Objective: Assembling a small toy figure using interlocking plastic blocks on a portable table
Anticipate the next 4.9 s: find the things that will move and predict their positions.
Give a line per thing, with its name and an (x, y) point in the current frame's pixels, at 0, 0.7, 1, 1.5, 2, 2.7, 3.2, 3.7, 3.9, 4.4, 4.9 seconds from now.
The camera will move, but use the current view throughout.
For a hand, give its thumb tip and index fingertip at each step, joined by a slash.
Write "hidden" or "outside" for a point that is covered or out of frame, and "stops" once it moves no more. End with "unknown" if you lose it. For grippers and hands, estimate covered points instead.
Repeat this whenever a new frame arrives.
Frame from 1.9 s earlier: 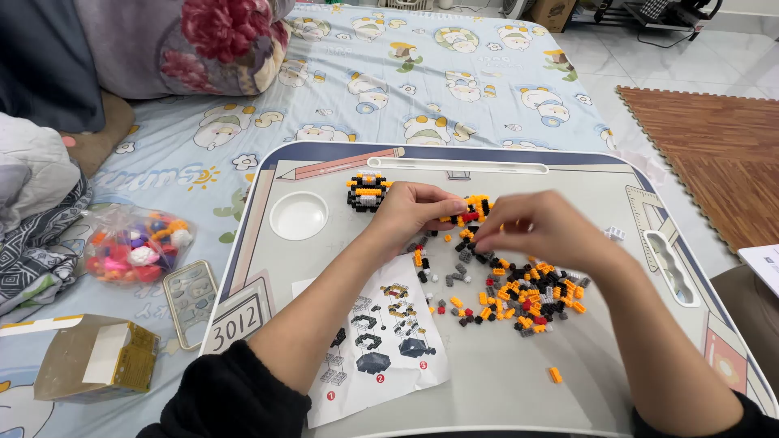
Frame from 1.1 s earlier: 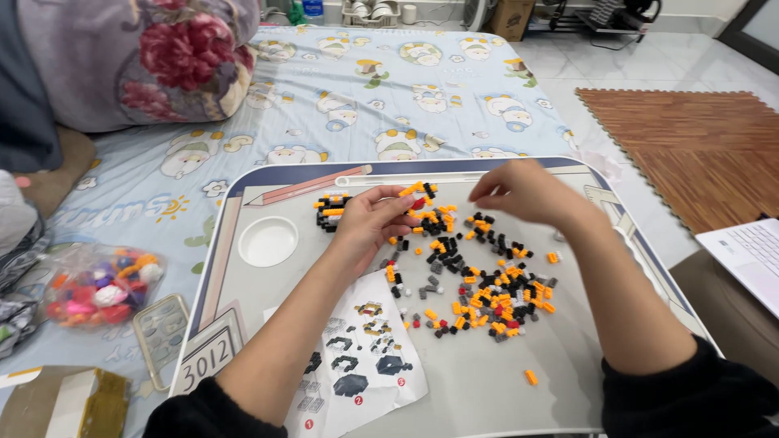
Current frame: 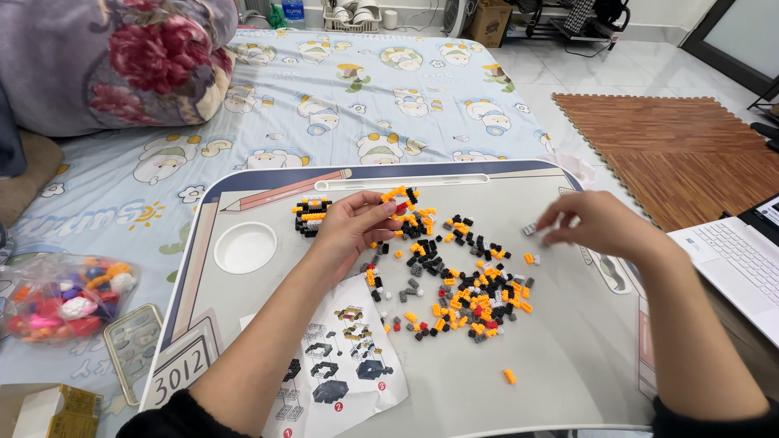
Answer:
orange, black and red block ring: (399, 200) (403, 228) (410, 230) (413, 229) (415, 229) (415, 227) (413, 228) (413, 228) (413, 228) (403, 227) (402, 225)
left hand: (393, 207)/(387, 202) (408, 223)/(407, 222) (414, 240)/(413, 227) (418, 237)/(418, 230) (420, 238)/(417, 241) (418, 239)/(415, 243) (419, 238)/(415, 241) (419, 240)/(414, 242) (421, 242)/(418, 239) (415, 235)/(407, 232) (419, 241)/(411, 232)
right hand: (544, 242)/(538, 233) (474, 222)/(479, 213) (424, 232)/(418, 220) (427, 219)/(422, 216) (425, 221)/(421, 222) (423, 223)/(421, 223) (422, 225)/(419, 217) (425, 232)/(422, 221) (423, 232)/(422, 219) (484, 259)/(481, 258) (492, 273)/(491, 268)

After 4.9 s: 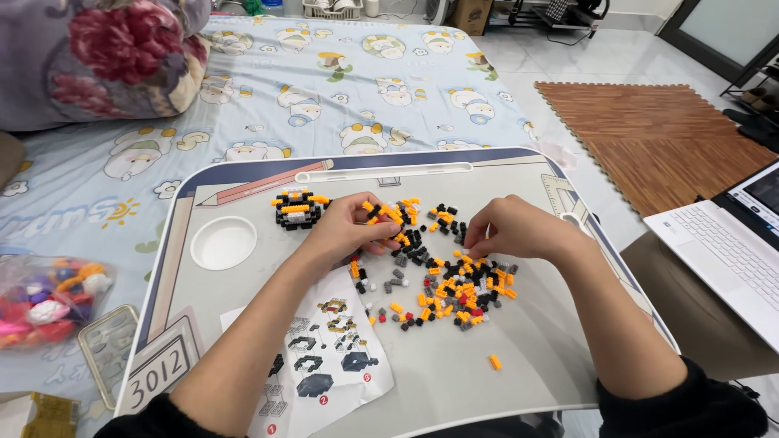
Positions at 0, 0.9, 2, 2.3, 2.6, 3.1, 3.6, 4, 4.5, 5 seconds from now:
small white block: hidden (407, 213) (406, 207) (405, 208) (405, 205) (403, 206) (398, 205) (395, 202) stops
right hand: (474, 261)/(474, 257) (412, 218)/(404, 207) (412, 205)/(407, 196) (408, 206)/(404, 202) (413, 207)/(406, 199) (408, 204)/(404, 199) (404, 209)/(400, 205) stops

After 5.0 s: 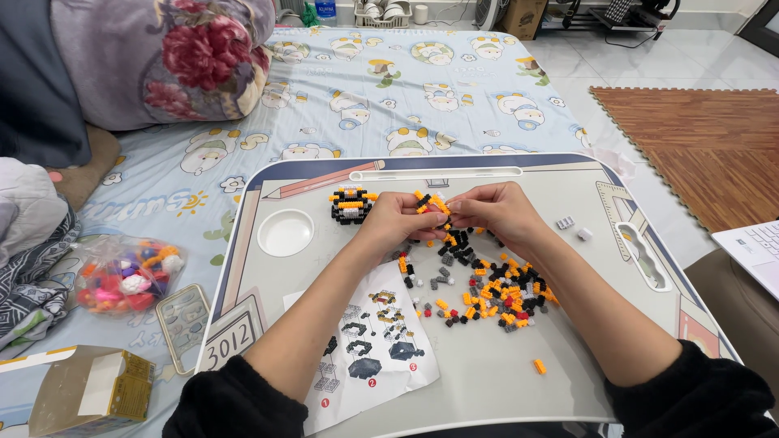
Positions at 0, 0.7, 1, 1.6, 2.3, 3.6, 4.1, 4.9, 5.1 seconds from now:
orange, black and red block ring: (433, 207) (434, 207) (433, 207) (435, 208) (432, 212) (436, 215) (431, 215) (415, 205) (407, 197)
left hand: (448, 220)/(443, 218) (447, 220)/(443, 217) (448, 219)/(443, 219) (450, 220)/(445, 218) (446, 229)/(444, 220) (431, 191)/(433, 200) (433, 200)/(435, 202) (376, 167)/(379, 165) (335, 174)/(336, 167)
right hand: (452, 207)/(447, 204) (451, 206)/(447, 203) (451, 207)/(447, 203) (451, 207)/(447, 204) (446, 215)/(443, 219) (430, 243)/(431, 190) (426, 228)/(422, 188) (417, 220)/(418, 189) (410, 214)/(409, 183)

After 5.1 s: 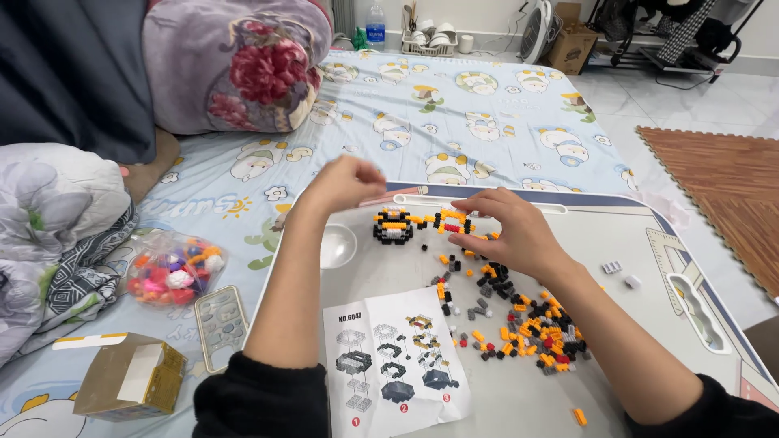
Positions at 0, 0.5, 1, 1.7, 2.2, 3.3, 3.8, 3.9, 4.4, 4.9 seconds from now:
orange, black and red block ring: (453, 223) (430, 212) (431, 215) (432, 219) (431, 219) (407, 223) stops
black, white and orange block figure body: (393, 226) (393, 226) (397, 232) (401, 234) (401, 236) stops
left hand: (384, 193)/(384, 187) (396, 217)/(392, 219) (389, 218)/(392, 219) (392, 221)/(396, 220) (392, 223)/(397, 221) (393, 223)/(389, 217) (392, 229)/(387, 222) stops
right hand: (455, 239)/(456, 209) (431, 229)/(434, 200) (432, 230)/(436, 201) (431, 232)/(430, 204) (431, 234)/(432, 203) (408, 237)/(407, 206) stops

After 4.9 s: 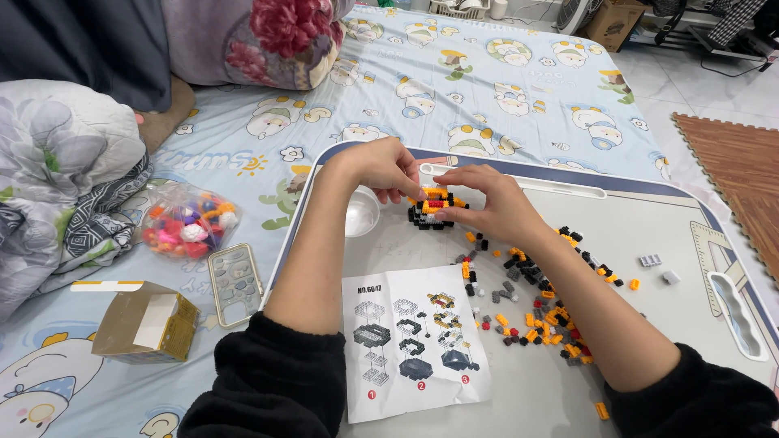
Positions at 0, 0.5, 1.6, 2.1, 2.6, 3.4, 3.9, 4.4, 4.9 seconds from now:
orange, black and red block ring: (436, 198) (435, 198) (447, 184) (441, 199) (438, 196) (442, 192) (444, 195) (445, 197) (453, 202)
black, white and orange block figure body: (430, 214) (430, 214) (431, 212) (430, 215) (432, 214) (439, 210) (439, 211) (441, 214) (450, 212)
left hand: (420, 201)/(412, 193) (423, 202)/(413, 193) (424, 192)/(419, 190) (418, 198)/(423, 183) (422, 192)/(427, 180) (429, 194)/(434, 180) (427, 195)/(434, 187) (439, 197)/(436, 197) (438, 203)/(447, 191)
right hand: (436, 215)/(436, 181) (437, 215)/(435, 182) (449, 195)/(450, 169) (441, 210)/(437, 189) (440, 211)/(435, 197) (446, 205)/(442, 190) (454, 218)/(444, 193) (456, 213)/(452, 187) (464, 220)/(461, 186)

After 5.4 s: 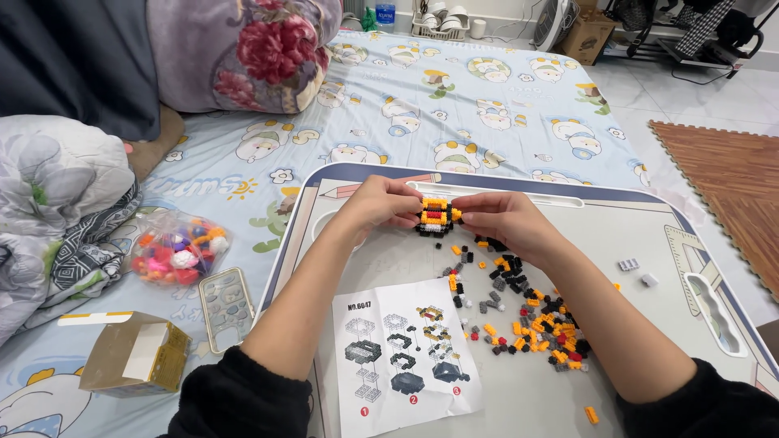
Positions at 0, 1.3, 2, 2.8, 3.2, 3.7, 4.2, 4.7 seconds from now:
orange, black and red block ring: (437, 211) (435, 213) (461, 204) (459, 207) (456, 208) (470, 198) (472, 200) (480, 204)
black, white and orange block figure body: (435, 223) (433, 226) (460, 189) (464, 187) (462, 188) (468, 178) (470, 181) (481, 184)
left hand: (421, 211)/(423, 204) (422, 212)/(425, 209) (446, 216)/(452, 189) (457, 209)/(462, 198) (452, 213)/(454, 198) (453, 206)/(453, 191) (460, 206)/(455, 192) (470, 213)/(462, 197)
right hand: (464, 220)/(455, 204) (472, 213)/(470, 197) (465, 209)/(469, 187) (468, 209)/(471, 195) (469, 207)/(466, 196) (480, 202)/(482, 188) (474, 207)/(491, 153) (480, 219)/(486, 166)

